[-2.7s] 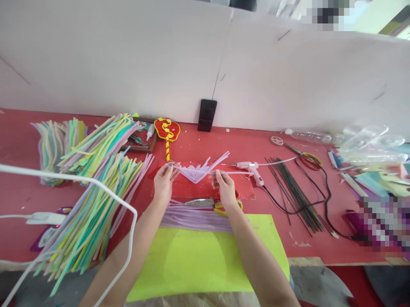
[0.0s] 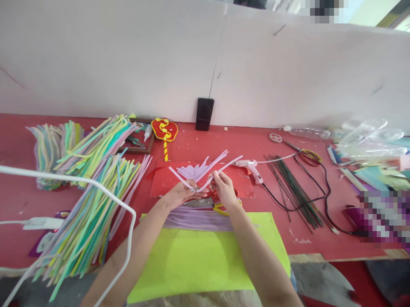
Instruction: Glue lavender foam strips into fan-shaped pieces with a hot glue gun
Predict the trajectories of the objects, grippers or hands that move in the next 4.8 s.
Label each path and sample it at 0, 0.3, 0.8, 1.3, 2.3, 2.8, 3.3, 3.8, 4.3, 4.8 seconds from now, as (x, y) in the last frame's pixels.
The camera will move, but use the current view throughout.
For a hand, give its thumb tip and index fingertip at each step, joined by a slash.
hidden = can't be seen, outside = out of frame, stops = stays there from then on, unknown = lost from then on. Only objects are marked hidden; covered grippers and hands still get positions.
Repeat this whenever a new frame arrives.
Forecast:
lavender strip: (201, 189) (201, 193) (202, 194) (202, 185) (194, 187) (194, 187) (194, 182) stops
left hand: (196, 192)/(194, 190) (198, 196)/(194, 196) (200, 198)/(197, 196) (196, 182)/(194, 181) (188, 178)/(181, 176) (185, 180)/(181, 180) (187, 183)/(189, 185) (187, 185)/(190, 181) (191, 187)/(192, 178) (190, 185)/(193, 178)
right hand: (216, 173)/(212, 179) (214, 174)/(210, 179) (212, 175)/(209, 180) (221, 168)/(218, 176) (208, 173)/(209, 173) (203, 178)/(204, 178) (196, 188)/(193, 186) (199, 185)/(195, 179) stops

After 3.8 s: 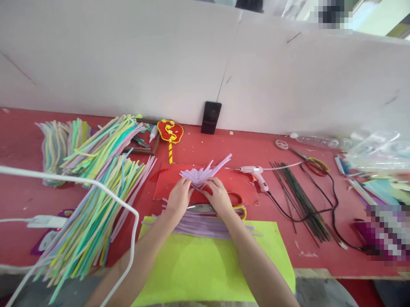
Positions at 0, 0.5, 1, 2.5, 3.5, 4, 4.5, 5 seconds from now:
left hand: (191, 189)/(194, 185) (195, 191)/(196, 182) (194, 189)/(197, 182) (193, 187)/(196, 182) (201, 196)/(196, 182) (200, 196)/(195, 182) (201, 196)/(195, 182) (189, 186)/(194, 178)
right hand: (203, 189)/(200, 183) (202, 188)/(200, 183) (202, 188)/(200, 183) (203, 187)/(200, 183) (204, 186)/(201, 184) (205, 187)/(200, 184) (208, 186)/(207, 175) (211, 185)/(207, 175)

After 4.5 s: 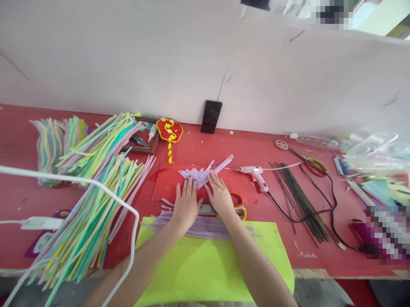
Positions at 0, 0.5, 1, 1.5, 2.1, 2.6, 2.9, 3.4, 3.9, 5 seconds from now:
pink hot glue gun: (256, 173) (256, 173) (256, 173) (256, 173) (256, 173) (256, 173) (256, 173) (256, 173) (256, 173) (264, 166)
left hand: (200, 196)/(195, 181) (189, 186)/(193, 178) (191, 186)/(195, 175) (190, 185)/(194, 176) (190, 185)/(193, 177) (198, 200)/(197, 186) stops
right hand: (207, 186)/(207, 175) (211, 185)/(207, 175) (206, 186)/(201, 176) (201, 189)/(200, 177) (200, 188)/(199, 178) (201, 188)/(199, 178) (201, 188)/(199, 178) (200, 188)/(198, 178) (258, 174)/(259, 173) (265, 176)/(265, 177)

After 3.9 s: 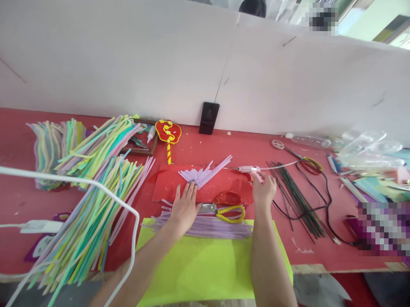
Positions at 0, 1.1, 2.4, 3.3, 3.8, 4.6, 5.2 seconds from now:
pink hot glue gun: (254, 172) (261, 166) (213, 169) (215, 168) (234, 170) (220, 175) (220, 176)
right hand: (255, 174)/(257, 173) (262, 175)/(263, 177) (217, 176)/(216, 174) (219, 176)/(219, 172) (230, 181)/(240, 173) (223, 187)/(226, 179) (226, 186)/(226, 179)

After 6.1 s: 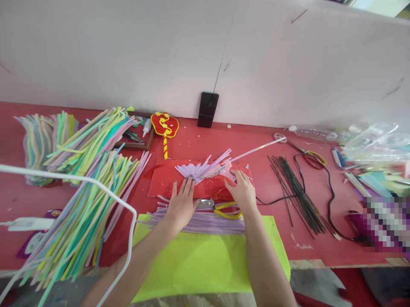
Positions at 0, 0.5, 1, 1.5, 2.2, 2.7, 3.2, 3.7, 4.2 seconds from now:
pink hot glue gun: (224, 169) (227, 168) (229, 168) (231, 167) (233, 167) (234, 167) (242, 167) (246, 172) (247, 173)
right hand: (227, 179)/(228, 173) (230, 179)/(232, 172) (231, 178)/(234, 171) (233, 178)/(236, 171) (234, 178)/(237, 170) (234, 178)/(238, 170) (239, 176)/(246, 171) (242, 181)/(251, 177) (250, 174)/(253, 174)

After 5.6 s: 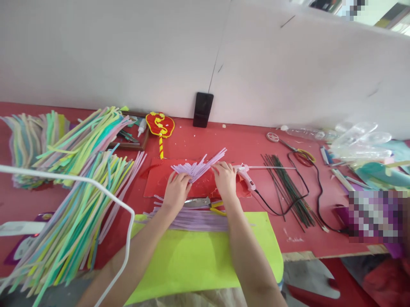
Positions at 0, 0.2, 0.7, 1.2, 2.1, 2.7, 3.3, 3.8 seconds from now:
right hand: (215, 169)/(211, 167) (215, 170)/(209, 168) (211, 169)/(203, 167) (210, 170)/(202, 168) (209, 171)/(201, 169) (206, 172)/(199, 171) (212, 171)/(204, 169) (208, 171)/(203, 170)

